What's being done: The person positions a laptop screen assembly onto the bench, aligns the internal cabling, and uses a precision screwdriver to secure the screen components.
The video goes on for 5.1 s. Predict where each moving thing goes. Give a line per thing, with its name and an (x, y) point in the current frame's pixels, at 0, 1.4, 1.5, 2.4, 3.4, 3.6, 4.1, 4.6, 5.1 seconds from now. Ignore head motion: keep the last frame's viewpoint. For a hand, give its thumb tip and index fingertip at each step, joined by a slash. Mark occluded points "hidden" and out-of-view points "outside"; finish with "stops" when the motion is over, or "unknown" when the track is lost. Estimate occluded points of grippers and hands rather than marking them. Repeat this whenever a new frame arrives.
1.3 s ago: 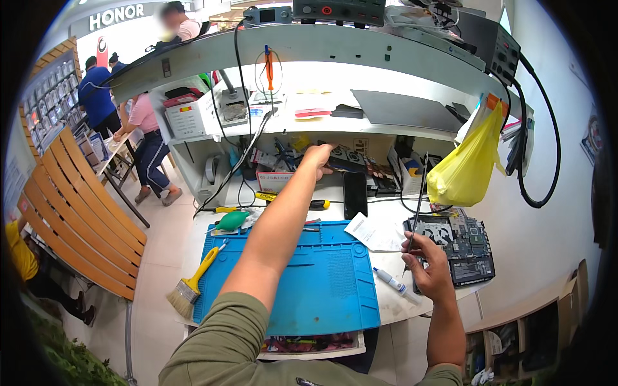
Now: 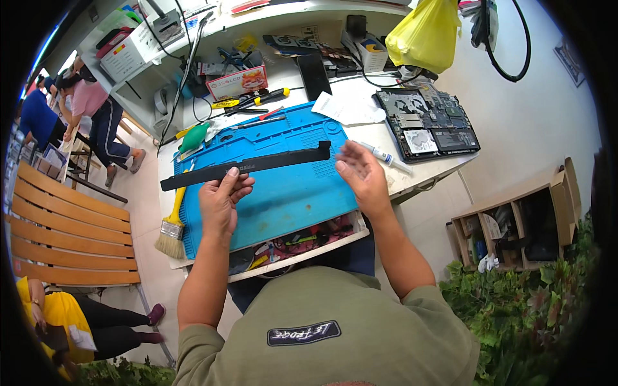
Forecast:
long black hinge cover strip: (249, 166) (236, 116) (232, 111) (229, 121) stops
black laptop screen lid assembly: (81, 18) (81, 18) (81, 18) (81, 18) hidden hidden hidden (76, 155) (261, 196)
smudged clear plastic film: hidden hidden hidden hidden hidden hidden hidden (86, 147) (266, 217)
left hand: (233, 168)/(239, 172) (195, 131)/(193, 135) (194, 125)/(193, 130) (73, 122)/(89, 102) unknown
right hand: (336, 164)/(344, 142) (345, 136)/(343, 135) (346, 142)/(345, 141) (352, 148)/(350, 140) (349, 163)/(345, 160) (350, 162)/(346, 159) (329, 144)/(323, 138) (336, 133)/(306, 118) (388, 139)/(356, 147)

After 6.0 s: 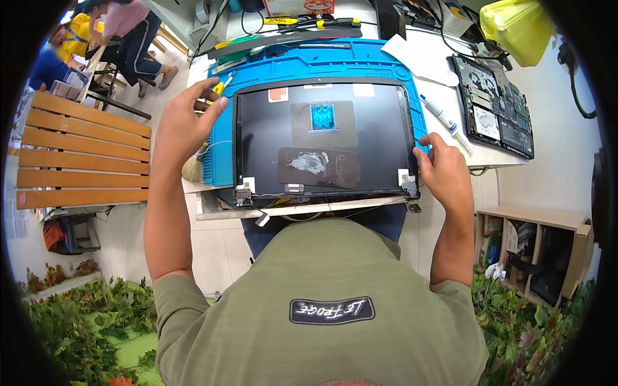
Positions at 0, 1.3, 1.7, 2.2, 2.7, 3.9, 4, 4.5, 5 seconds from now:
smudged clear plastic film: (319, 167) (311, 162) (307, 155) (303, 161) (272, 88) hidden hidden hidden hidden
left hand: (230, 105)/(223, 83) (277, 153)/(279, 143) (273, 147)/(280, 141) (273, 150)/(282, 140) (230, 102)/(234, 85) (194, 28)/(193, 18) (250, 44)/(254, 31) (390, 88)/(396, 81) (393, 89)/(397, 90)
right hand: (417, 155)/(423, 145) (349, 181)/(346, 140) (347, 178)/(341, 134) (305, 203)/(295, 189) (315, 199)/(304, 191) (424, 145)/(430, 135) (410, 132)/(417, 123) (399, 102)/(403, 99) (399, 99)/(403, 103)

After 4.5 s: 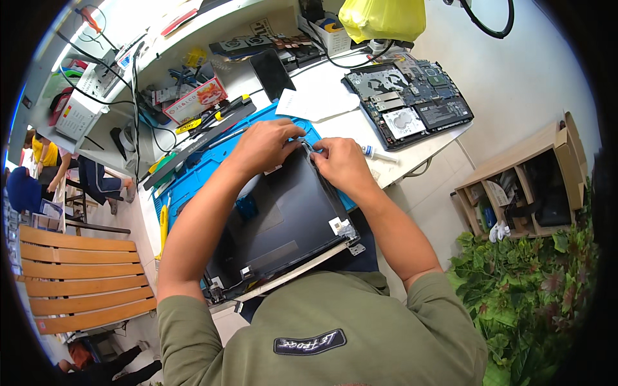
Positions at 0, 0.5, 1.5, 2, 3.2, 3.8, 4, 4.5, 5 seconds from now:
thin white antenna cable: (311, 152) (311, 148) (312, 145) (319, 163) (353, 150) (311, 144) (311, 141) (328, 151) (337, 163)
right hand: (312, 154)/(318, 148) (312, 152)/(318, 152) (315, 148)/(320, 149) (326, 172)/(329, 167) (369, 146)/(361, 156) (312, 149)/(317, 143) (316, 146)/(319, 141) (328, 165)/(337, 153) (338, 182)/(337, 181)

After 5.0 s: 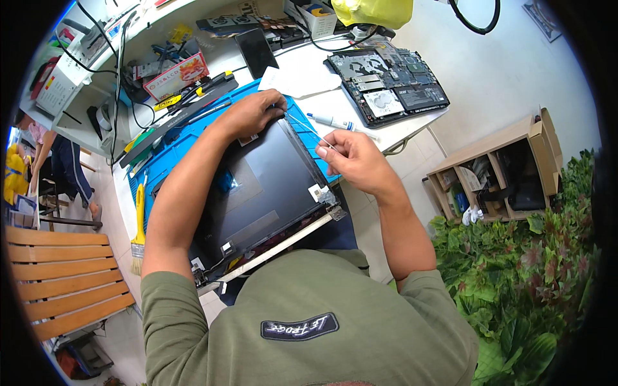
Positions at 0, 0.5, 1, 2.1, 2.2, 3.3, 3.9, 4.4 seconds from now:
thin white antenna cable: (319, 138) (348, 159) (368, 178) (286, 115) (287, 114) (283, 118) stops
right hand: (321, 154)/(320, 154) (369, 183)/(358, 168) (398, 197)/(379, 176) (286, 121)/(289, 113) (286, 120)/(289, 113) (286, 120)/(290, 121) (293, 122)/(294, 120) (292, 123)/(293, 122)

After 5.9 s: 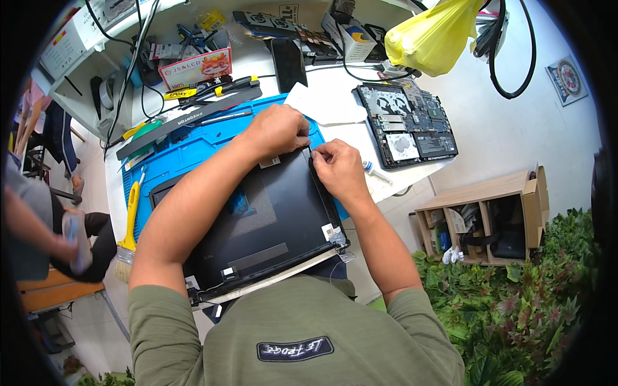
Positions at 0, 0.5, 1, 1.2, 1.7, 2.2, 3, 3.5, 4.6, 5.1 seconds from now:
slim metal precision screwdriver: (225, 117) (225, 117) (225, 117) (225, 117) (225, 117) (225, 117) (230, 115) (230, 120) (213, 81) (229, 98)
left hand: (303, 144)/(300, 136) (301, 137)/(301, 129) (301, 140)/(302, 132) (303, 141)/(302, 134) (306, 143)/(303, 136) (286, 140)/(283, 135) (223, 123)/(224, 116) (230, 122)/(226, 116) (221, 102)/(222, 99) (235, 109)/(228, 110)

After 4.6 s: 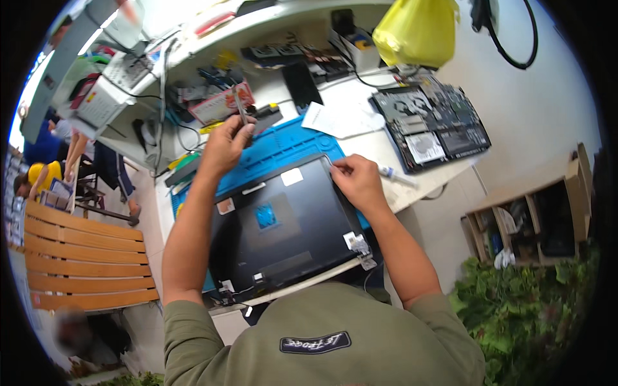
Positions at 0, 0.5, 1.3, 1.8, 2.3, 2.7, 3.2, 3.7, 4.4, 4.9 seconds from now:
thin white antenna cable: (329, 164) (335, 162) (337, 158) (341, 158) (341, 157) (338, 160) (339, 160) (338, 162) (331, 175) (338, 186)
slim metal precision screwdriver: (241, 111) (257, 124) (308, 127) (306, 127) (306, 125) (310, 127) (323, 118) (328, 135) (332, 147) (330, 146)
left hand: (252, 127)/(253, 125) (264, 133)/(260, 134) (325, 138)/(322, 138) (325, 136)/(322, 138) (324, 132)/(320, 135) (325, 135)/(322, 136) (323, 131)/(323, 134) (328, 156)/(324, 150) (329, 163)/(321, 161) (327, 164)/(318, 161)
right hand: (334, 169)/(336, 165) (340, 168)/(339, 164) (341, 161)/(340, 161) (344, 159)/(343, 159) (344, 158)/(343, 159) (342, 164)/(341, 162) (343, 165)/(343, 163) (344, 170)/(346, 168) (332, 175)/(334, 173) (340, 168)/(341, 160)

